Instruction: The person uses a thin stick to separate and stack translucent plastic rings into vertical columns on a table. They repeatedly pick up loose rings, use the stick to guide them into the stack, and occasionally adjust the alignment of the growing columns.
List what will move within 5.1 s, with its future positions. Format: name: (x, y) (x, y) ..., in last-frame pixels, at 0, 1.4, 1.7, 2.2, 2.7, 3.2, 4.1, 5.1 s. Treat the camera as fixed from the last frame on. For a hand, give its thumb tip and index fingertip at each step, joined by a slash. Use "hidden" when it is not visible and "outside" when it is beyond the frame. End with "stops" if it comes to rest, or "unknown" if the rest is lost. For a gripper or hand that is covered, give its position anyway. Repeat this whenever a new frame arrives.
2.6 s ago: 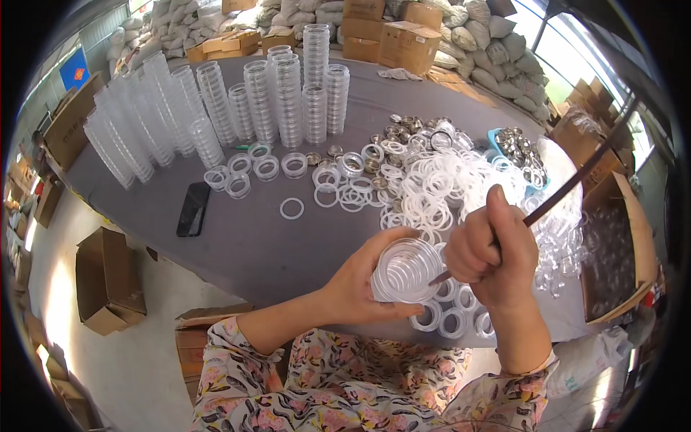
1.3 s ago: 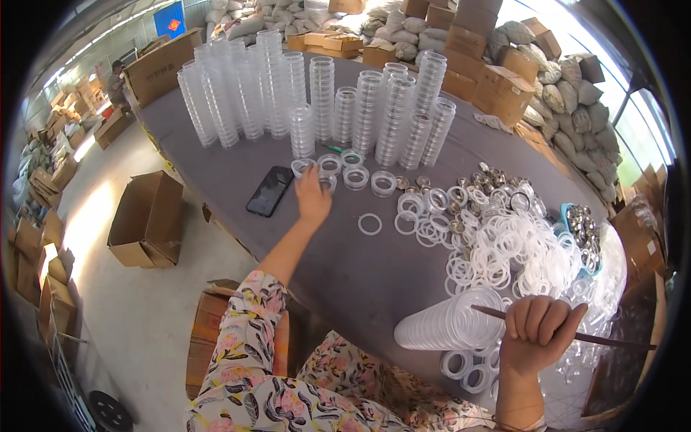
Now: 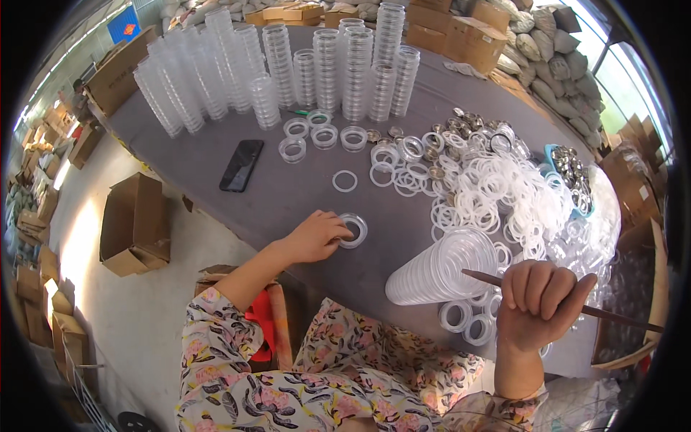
thin brown stick: (567, 305) (603, 308) (596, 271) (620, 231) (591, 168) (586, 161) (578, 261) (616, 273)
tall stack of clear plastic rings: (441, 272) (457, 274) (458, 266) (461, 266) (462, 264) (460, 263) (446, 268) (466, 262)
clear plastic ring: (351, 230) (506, 264) (493, 259) (483, 259) (483, 256) (478, 253) (474, 253) hidden
clear plastic ring: (353, 138) (353, 138) (353, 138) (353, 138) (353, 138) (353, 138) (353, 138) (500, 242)
left hand: (336, 245)/(347, 239) (445, 289)/(480, 276) (472, 299)/(488, 210) (467, 301)/(485, 220) (472, 298)/(483, 218) (472, 295)/(480, 216) (386, 172)/(384, 150) (449, 263)/(471, 269)
right hand: (597, 268)/(545, 317) (633, 276)/(589, 317) (606, 225)/(571, 294) (594, 180)/(570, 262) (558, 137)/(561, 217) (549, 138)/(558, 218) (589, 217)/(554, 280) (645, 243)/(614, 286)

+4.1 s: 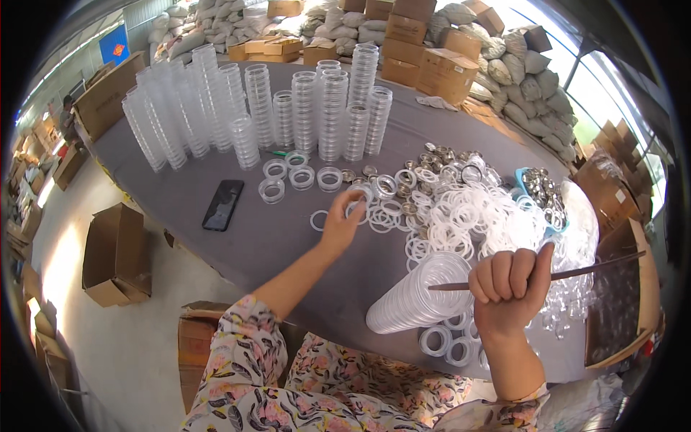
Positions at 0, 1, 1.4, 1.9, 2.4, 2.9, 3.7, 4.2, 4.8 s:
thin brown stick: (543, 278) (585, 282) (563, 267) (566, 227) (548, 228) (565, 241) (587, 247) (580, 252) (582, 246)
tall stack of clear plastic rings: (419, 296) (438, 290) (434, 291) (436, 288) (433, 292) (441, 290) stops
clear plastic ring: (330, 178) (466, 270) (456, 279) (458, 276) (454, 282) (460, 284) stops
left hand: (364, 211)/(361, 190) (421, 291)/(441, 295) (449, 325)/(466, 241) (452, 320)/(467, 240) (450, 318)/(444, 276) (457, 320)/(450, 259) (454, 324)/(458, 239) stops
right hand: (552, 237)/(522, 297) (613, 249)/(584, 293) (571, 219)/(543, 289) (574, 182)/(556, 247) (551, 183)/(539, 254) (578, 198)/(552, 259) (575, 200)/(552, 268) (564, 204)/(534, 274) (575, 203)/(548, 268)

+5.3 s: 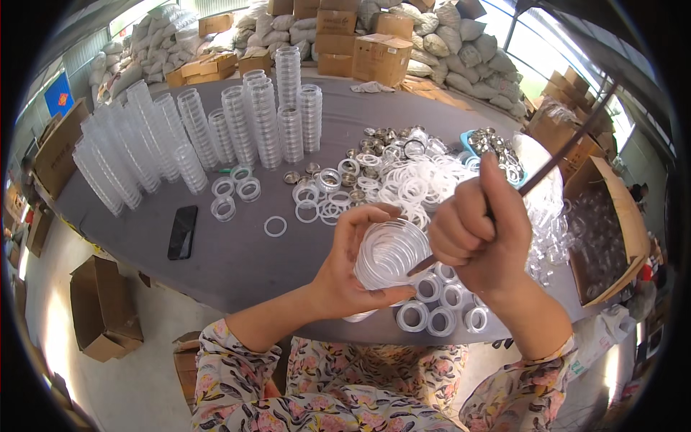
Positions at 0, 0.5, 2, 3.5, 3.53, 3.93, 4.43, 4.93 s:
thin brown stick: (521, 191) (531, 186) (508, 160) (480, 171) (477, 173) (480, 171) (486, 174) (478, 169)
left hand: (412, 295)/(390, 216) (406, 292)/(375, 205) (405, 294)/(374, 194) (409, 288)/(373, 187) stops
right hand: (493, 149)/(495, 232) (490, 145)/(494, 227) (465, 134)/(481, 212) (458, 132)/(465, 208) (459, 133)/(460, 208) (458, 133)/(473, 207) (464, 136)/(468, 213) (456, 133)/(462, 206)

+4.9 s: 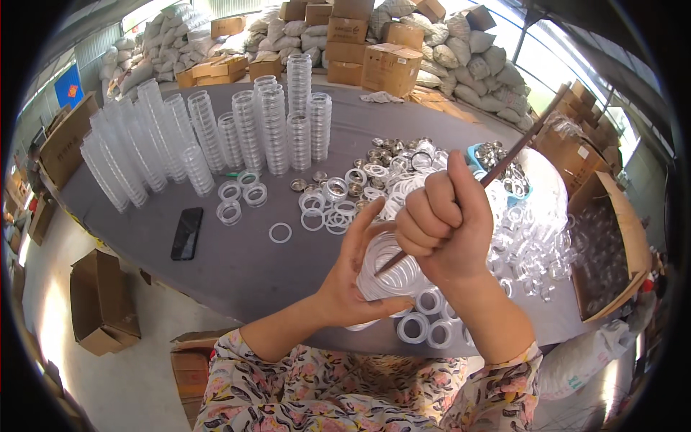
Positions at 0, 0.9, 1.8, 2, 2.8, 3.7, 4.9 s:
thin brown stick: (478, 186) (491, 195) (485, 176) (438, 153) (327, 323) (410, 184) (411, 297)
tall stack of clear plastic rings: (389, 274) (392, 271) (370, 276) (359, 275) (335, 266) (335, 258) (354, 230)
clear plastic ring: (394, 262) (398, 261) (390, 262) (378, 256) hidden hidden hidden
left hand: (408, 304)/(372, 198) (410, 304)/(376, 201) (400, 296)/(367, 199) (389, 287)/(350, 197) (361, 326)/(346, 294) (304, 327)/(282, 290) (374, 250)/(346, 178)
right hand: (458, 149)/(461, 222) (475, 157)/(470, 232) (456, 153)/(459, 221) (422, 121)/(410, 191) (366, 279)/(371, 259) (388, 206)/(383, 204) (389, 295)/(393, 272)

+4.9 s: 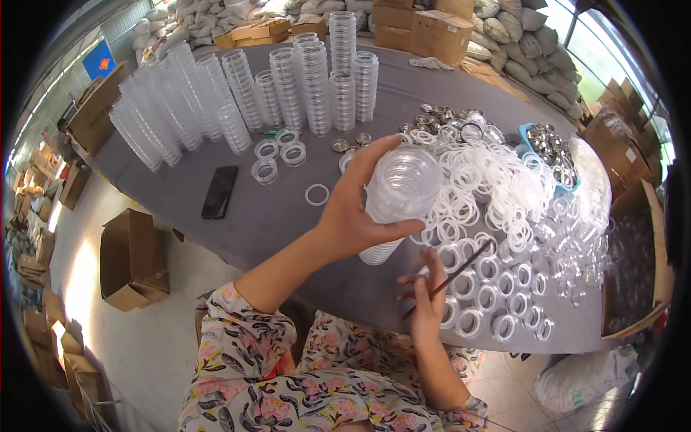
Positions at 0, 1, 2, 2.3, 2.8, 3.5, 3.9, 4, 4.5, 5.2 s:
thin brown stick: (448, 281) (379, 191) (304, 65) (349, 113) (461, 267) (461, 312) (458, 305) (455, 304) (461, 320) (451, 303)
tall stack of clear plastic rings: (397, 200) (384, 197) (313, 117) (318, 151) stops
clear plastic ring: (294, 153) (294, 153) (294, 153) (292, 156) (366, 269) (391, 290) stops
left hand: (417, 225)/(394, 141) (374, 256)/(362, 222) (300, 171)/(299, 157) (297, 166)/(298, 160) (347, 287)/(357, 278) (395, 310)/(394, 275) (389, 314)/(382, 301) (390, 313)/(388, 292) (392, 313)/(391, 273) (395, 314)/(393, 274)
right hand: (425, 276)/(433, 251) (386, 202)/(396, 156) (319, 81)/(323, 60) (360, 57)/(357, 64) (428, 247)/(415, 267) (409, 290)/(409, 305) (414, 290)/(411, 305) (409, 292)/(406, 305) (414, 289)/(421, 297) (400, 285)/(401, 298)

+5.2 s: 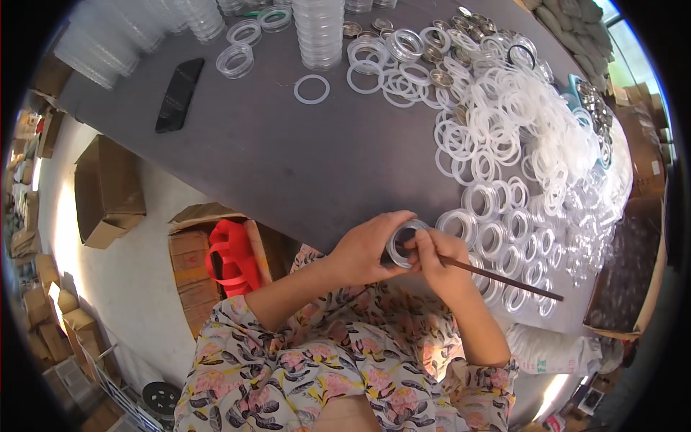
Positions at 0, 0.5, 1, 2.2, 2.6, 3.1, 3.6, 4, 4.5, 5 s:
thin brown stick: (484, 273) (498, 273) (508, 275) (497, 289) (498, 298) (507, 300) (507, 294) (514, 294) (498, 261) (519, 257)
clear plastic ring: (235, 62) (235, 62) (235, 62) (235, 62) (235, 62) (369, 187) (408, 237) stops
thin white gasket ring: (312, 90) (312, 90) (312, 90) (348, 124) (390, 176) (378, 190) (418, 242) (416, 239) stops
left hand: (407, 268)/(411, 215) (407, 268)/(411, 213) (303, 126)/(290, 97) (334, 123)/(334, 114) (371, 193)/(380, 185) (368, 215)/(383, 194) (405, 268)/(431, 213) (410, 269)/(426, 211) stops
right hand: (422, 235)/(419, 250) (445, 224)/(442, 239) (455, 236)/(456, 244) (538, 281)/(487, 297) (535, 295)/(483, 305) (550, 298)/(496, 312) (521, 274)/(478, 292) (544, 279)/(493, 306) (523, 239)/(477, 273) (500, 228)/(467, 273)

